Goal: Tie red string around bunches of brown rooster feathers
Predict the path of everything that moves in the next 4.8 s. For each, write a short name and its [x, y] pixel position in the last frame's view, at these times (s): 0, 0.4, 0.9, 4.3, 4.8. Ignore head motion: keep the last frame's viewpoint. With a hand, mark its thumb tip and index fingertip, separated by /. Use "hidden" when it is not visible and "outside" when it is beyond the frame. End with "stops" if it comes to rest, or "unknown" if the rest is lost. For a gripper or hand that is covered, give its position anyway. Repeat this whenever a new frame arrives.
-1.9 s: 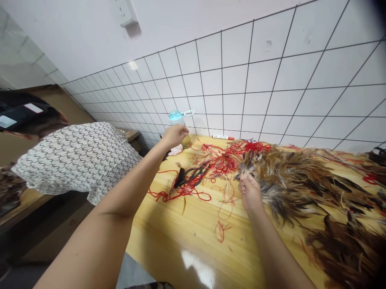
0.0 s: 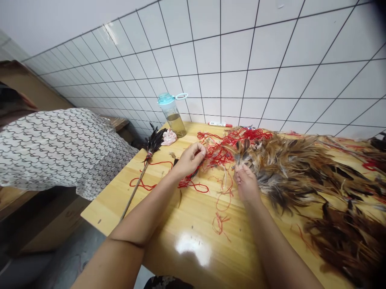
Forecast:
bunch of brown rooster feathers: [242, 153] [236, 154] [225, 158] hidden [219, 159]
thin red string: [211, 159] [220, 163] [224, 178] [226, 173] [222, 177]
left hand: [205, 152]/[204, 155] [214, 159]/[211, 157] [219, 171]/[221, 168] [219, 170]/[220, 171] [224, 172]/[222, 172]
right hand: [236, 166]/[239, 169] [233, 166]/[236, 172] [225, 171]/[226, 177] unknown

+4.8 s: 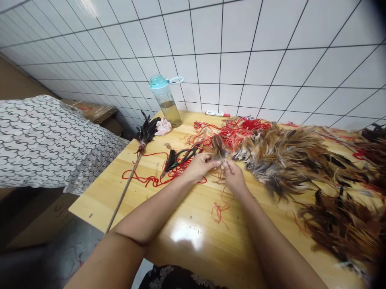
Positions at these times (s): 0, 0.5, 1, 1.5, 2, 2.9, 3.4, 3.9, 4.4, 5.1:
bunch of brown rooster feathers: [218, 149] [214, 151] [215, 152] [209, 153] [209, 155] [223, 149] [216, 153] [231, 146] [225, 148] [230, 148]
thin red string: [222, 167] [219, 167] [220, 168] [218, 169] [216, 170] [220, 165] [217, 169] [219, 160] [219, 162] [228, 163]
left hand: [225, 162]/[222, 162] [223, 165]/[220, 160] [223, 166]/[220, 163] [220, 165]/[218, 162] [220, 167]/[219, 165] [215, 156]/[214, 157] [210, 153]/[208, 150] [209, 149]/[208, 148] [211, 154]/[212, 154] [220, 167]/[227, 167]
right hand: [223, 162]/[223, 170] [218, 163]/[218, 170] [220, 164]/[220, 173] [216, 165]/[217, 172] [216, 169]/[213, 172] [224, 162]/[223, 171] [220, 164]/[220, 172] [227, 162]/[231, 164] [225, 165]/[230, 168] [233, 158]/[232, 165]

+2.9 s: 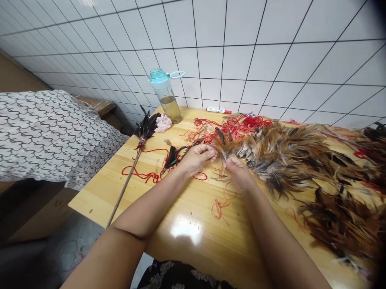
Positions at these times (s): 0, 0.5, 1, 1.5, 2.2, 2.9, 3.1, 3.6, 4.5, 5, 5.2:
bunch of brown rooster feathers: [224, 146] [217, 150] [233, 143] [227, 145] [232, 145] [200, 176] [209, 156] [220, 151] [222, 149] [203, 162] [221, 145]
thin red string: [221, 162] [218, 166] [221, 157] [221, 159] [229, 160] [212, 163] [220, 164] [229, 161] [229, 162] [218, 163] [223, 158]
left hand: [217, 153]/[215, 154] [211, 149]/[209, 147] [210, 146]/[210, 145] [213, 151]/[213, 150] [222, 164]/[228, 164] [213, 155]/[220, 153] [214, 158]/[217, 157] [222, 167]/[228, 168] [224, 165]/[227, 167] [215, 158]/[215, 160] [218, 157]/[219, 160]
right hand: [225, 159]/[224, 168] [222, 161]/[221, 169] [228, 159]/[232, 161] [226, 162]/[231, 165] [234, 155]/[233, 163] [213, 171]/[212, 178] [219, 161]/[223, 172] [233, 160]/[228, 163] [233, 160]/[229, 163] [218, 165]/[221, 174] [226, 157]/[228, 165]

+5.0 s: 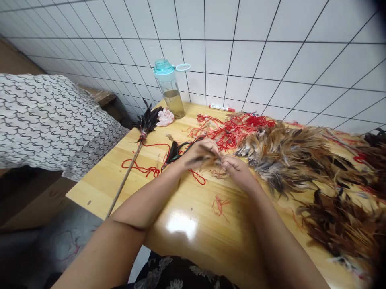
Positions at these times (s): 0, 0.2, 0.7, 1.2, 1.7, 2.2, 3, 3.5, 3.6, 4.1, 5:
bunch of brown rooster feathers: [206, 159] [225, 142] [229, 145] [226, 142] [226, 143] [224, 143] [227, 142] [227, 144] stops
thin red string: [221, 161] [226, 155] [227, 158] [226, 157] [226, 158] [227, 158] [228, 156] [228, 160] stops
left hand: [218, 156]/[218, 157] [221, 155]/[222, 158] [224, 158]/[223, 160] [225, 154]/[223, 156] [224, 158]/[225, 158] [223, 158]/[227, 161] [224, 157]/[226, 155] [225, 159]/[225, 158] stops
right hand: [221, 162]/[223, 172] [230, 155]/[231, 163] [224, 161]/[228, 161] [222, 160]/[225, 160] [222, 160]/[227, 165] [222, 162]/[228, 167] [222, 157]/[226, 163] [223, 158]/[226, 163] [223, 157]/[226, 163] [220, 161]/[223, 163] [221, 161]/[223, 165]

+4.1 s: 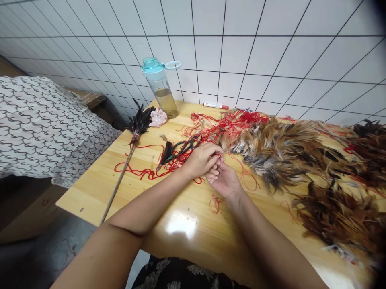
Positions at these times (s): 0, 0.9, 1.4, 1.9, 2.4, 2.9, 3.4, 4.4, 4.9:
bunch of brown rooster feathers: [222, 143] [222, 144] [222, 144] [222, 146] [226, 151] [220, 147] [221, 151] [224, 153] [226, 153]
left hand: [217, 155]/[222, 155] [216, 156]/[222, 156] [215, 156]/[220, 159] [215, 155]/[219, 156] [218, 159]/[220, 159] [214, 153]/[216, 154] [217, 158]/[219, 160] [219, 160]/[221, 161] [220, 162]/[219, 164]
right hand: [215, 159]/[218, 161] [217, 159]/[218, 162] [216, 158]/[218, 163] [216, 159]/[218, 164] [214, 161]/[215, 165] [217, 159]/[219, 164] [221, 159]/[221, 159] [222, 162]/[223, 162] [229, 157]/[232, 158]

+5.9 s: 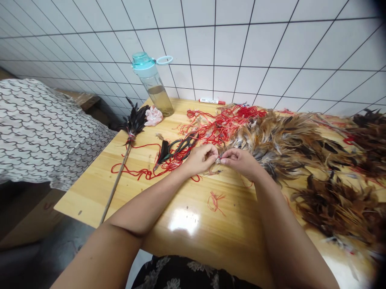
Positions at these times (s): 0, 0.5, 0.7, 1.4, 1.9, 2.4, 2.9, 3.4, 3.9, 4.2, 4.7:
bunch of brown rooster feathers: [221, 151] [222, 151] [223, 151] [222, 149] [220, 135] [275, 164] [332, 214] hidden hidden hidden hidden
thin red string: [220, 159] [221, 159] [223, 159] [222, 155] [216, 156] [283, 191] [310, 253] [310, 253] [310, 253] [310, 253] hidden
clump of grey-brown feathers: [270, 165] [270, 165] [270, 165] [270, 165] [270, 165] [270, 165] [270, 165] [271, 167] [265, 143] [253, 136] [252, 130]
left hand: [216, 156]/[216, 157] [217, 157]/[217, 158] [217, 157]/[216, 159] [221, 154]/[216, 157] [217, 150]/[210, 148] [285, 192]/[275, 165] [317, 221]/[315, 212] [261, 171]/[268, 173] [273, 160]/[273, 160] [263, 155]/[266, 148] [247, 131]/[247, 135]
right hand: [220, 161]/[223, 160] [226, 162]/[224, 167] [229, 162]/[227, 168] [226, 156]/[223, 160] [217, 164]/[216, 166] [220, 152]/[219, 149] [213, 164]/[213, 164] unknown

